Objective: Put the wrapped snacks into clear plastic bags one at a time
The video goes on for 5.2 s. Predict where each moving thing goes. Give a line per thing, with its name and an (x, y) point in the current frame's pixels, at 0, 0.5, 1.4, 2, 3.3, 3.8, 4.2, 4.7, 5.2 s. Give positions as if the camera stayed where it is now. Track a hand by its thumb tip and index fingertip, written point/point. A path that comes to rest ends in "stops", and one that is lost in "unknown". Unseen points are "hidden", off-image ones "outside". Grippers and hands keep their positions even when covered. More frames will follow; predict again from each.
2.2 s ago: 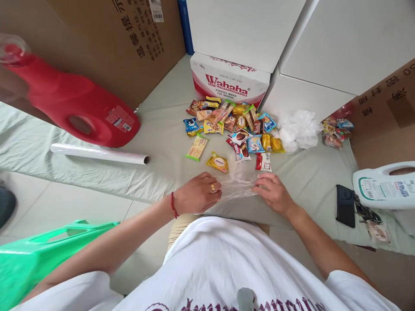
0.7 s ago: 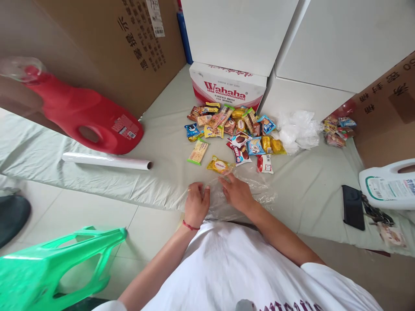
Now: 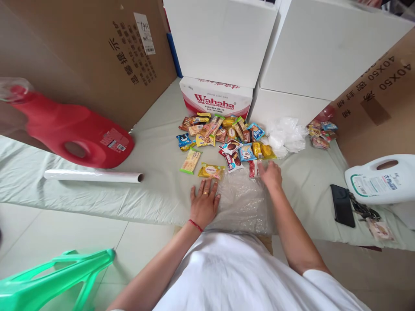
clear plastic bag: (241, 200) (241, 200) (241, 200) (241, 200) (227, 190) (227, 189) (230, 188) (227, 196) (230, 197)
red and white snack packet: (256, 169) (280, 165) (233, 200) (233, 200) (233, 200) (233, 200) (233, 200) (229, 204) hidden
blue snack packet: (184, 140) (184, 140) (184, 140) (216, 152) (232, 192) (232, 192) (234, 191) (228, 197) (229, 194)
left hand: (217, 196)/(218, 183) (219, 196)/(219, 182) (211, 191)/(213, 180) (211, 192)/(213, 179) (200, 193)/(198, 199) (179, 202)/(183, 196) (227, 193)/(233, 188) (225, 195)/(226, 197) unknown
right hand: (258, 164)/(264, 164) (276, 168)/(281, 155) (200, 138)/(199, 140) (216, 157)/(218, 152) (256, 193)/(254, 197) (255, 178)/(253, 172) (225, 171)/(227, 169) (231, 198)/(231, 199) (233, 207)/(220, 203)

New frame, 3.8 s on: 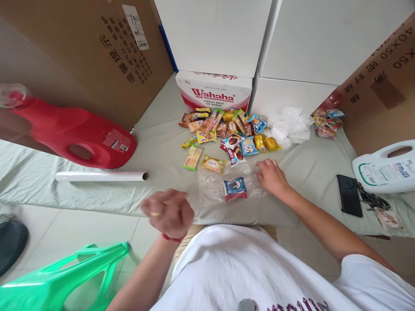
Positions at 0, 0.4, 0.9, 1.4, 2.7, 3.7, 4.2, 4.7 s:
clear plastic bag: (230, 183) (233, 183) (231, 190) (234, 190) (248, 190) (311, 152) (342, 133) (342, 133)
red and white snack packet: (236, 196) (236, 196) (233, 198) hidden (250, 197) (314, 153) (341, 134) (341, 134)
blue snack packet: (235, 187) (237, 185) (231, 191) (232, 188) (252, 195) (314, 154) (339, 137) (339, 137)
white paper bowl: hidden hidden hidden hidden hidden (170, 102) (166, 104) (199, 150)
left hand: (183, 198)/(186, 192) (230, 187)/(236, 182) (228, 189)/(230, 191) unknown
right hand: (258, 171)/(255, 166) (228, 166)/(230, 163) (234, 192)/(234, 193) (237, 201)/(224, 197) (256, 190)/(248, 193) unknown

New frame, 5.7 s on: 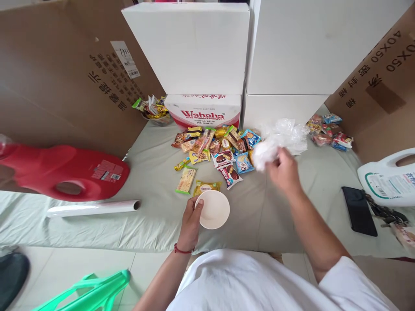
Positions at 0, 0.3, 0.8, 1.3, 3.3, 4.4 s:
white paper bowl: (212, 209) (216, 212) (259, 202) (345, 146) (321, 120) (321, 120)
clear plastic bowl: (158, 117) (158, 117) (158, 117) (158, 117) (163, 171) (279, 166)
bunch of assorted wrapped snacks: (152, 106) (152, 106) (152, 106) (152, 106) (167, 163) (219, 139)
clear plastic bag: (263, 155) (271, 132) (278, 151) stops
left hand: (202, 200)/(203, 196) (206, 203)/(205, 199) (251, 194)/(249, 192) (238, 197)/(236, 198) (165, 186)/(166, 186) (253, 163)/(250, 166)
right hand: (264, 161)/(266, 155) (275, 127)/(283, 123) (275, 218)/(269, 210) (340, 158)/(337, 156) (298, 201)/(297, 198) (295, 197)/(295, 178)

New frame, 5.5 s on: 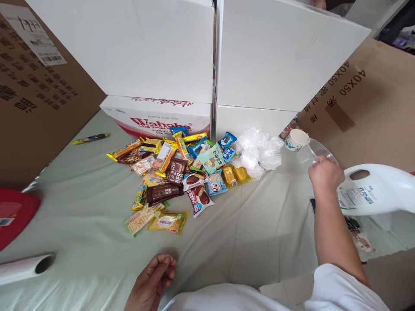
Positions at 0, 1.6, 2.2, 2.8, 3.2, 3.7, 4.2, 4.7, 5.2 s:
clear plastic bowl: (316, 158) (301, 147) stops
slim dark and yellow snack bar: (91, 138) (93, 154) (153, 193) (167, 191) stops
clear plastic bag: (253, 166) (253, 166) (253, 166) (238, 175) (207, 237) (205, 240) (201, 244) (194, 240) (187, 264)
left hand: (173, 256)/(174, 263) (91, 160)/(93, 159) (137, 213)/(137, 198) (143, 301)/(152, 293) (200, 249)/(199, 246) (187, 267)/(183, 260) (184, 248)/(195, 248) (197, 266)/(195, 260) (156, 270)/(161, 273)

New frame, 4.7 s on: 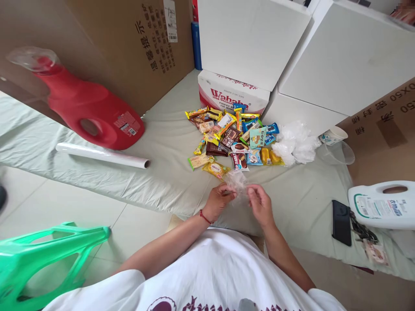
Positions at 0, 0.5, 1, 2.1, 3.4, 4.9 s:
slim dark and yellow snack bar: (222, 147) (222, 147) (222, 147) (222, 147) (220, 147) (228, 202)
dark brown snack packet: (217, 150) (217, 150) (217, 150) (217, 150) (217, 150) (227, 204)
clear plastic bag: (236, 182) (232, 191) (238, 199) (232, 206) stops
left hand: (238, 194)/(235, 193) (216, 184)/(213, 191) (209, 187)/(208, 193) (195, 184)/(190, 173) (219, 194)/(223, 184) (214, 193)/(220, 185)
right hand: (248, 191)/(247, 191) (247, 192)/(247, 191) (277, 189)/(276, 189) (281, 217)/(270, 216) (225, 152)/(225, 146) (232, 211)/(229, 197)

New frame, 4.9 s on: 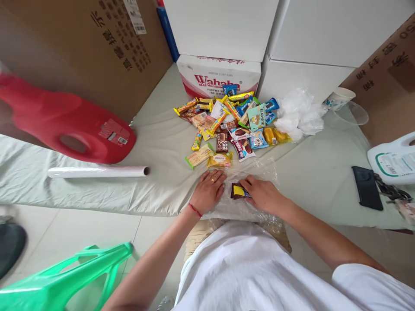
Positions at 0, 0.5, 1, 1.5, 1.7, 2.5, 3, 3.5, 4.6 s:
slim dark and yellow snack bar: (241, 191) (247, 192) (247, 192) (247, 192) (251, 191) (252, 191) (246, 193) (243, 194) (245, 187)
dark brown snack packet: (240, 193) (248, 188) (248, 188) (248, 188) (252, 187) (251, 188) (247, 188) (244, 189) (245, 185)
left hand: (224, 184)/(228, 176) (212, 229)/(222, 228) (215, 186)/(214, 190) (216, 193)/(226, 191) (251, 199)/(252, 192) (249, 194)/(249, 191) (225, 191)/(231, 190) (221, 192)/(217, 196) (241, 192)/(239, 186)
right hand: (247, 199)/(241, 185) (281, 234)/(267, 227) (278, 185)/(274, 187) (251, 163)/(251, 154) (251, 164)/(250, 162) (250, 166)/(250, 165) (256, 203)/(253, 209) (253, 200)/(250, 197) (260, 194)/(256, 194)

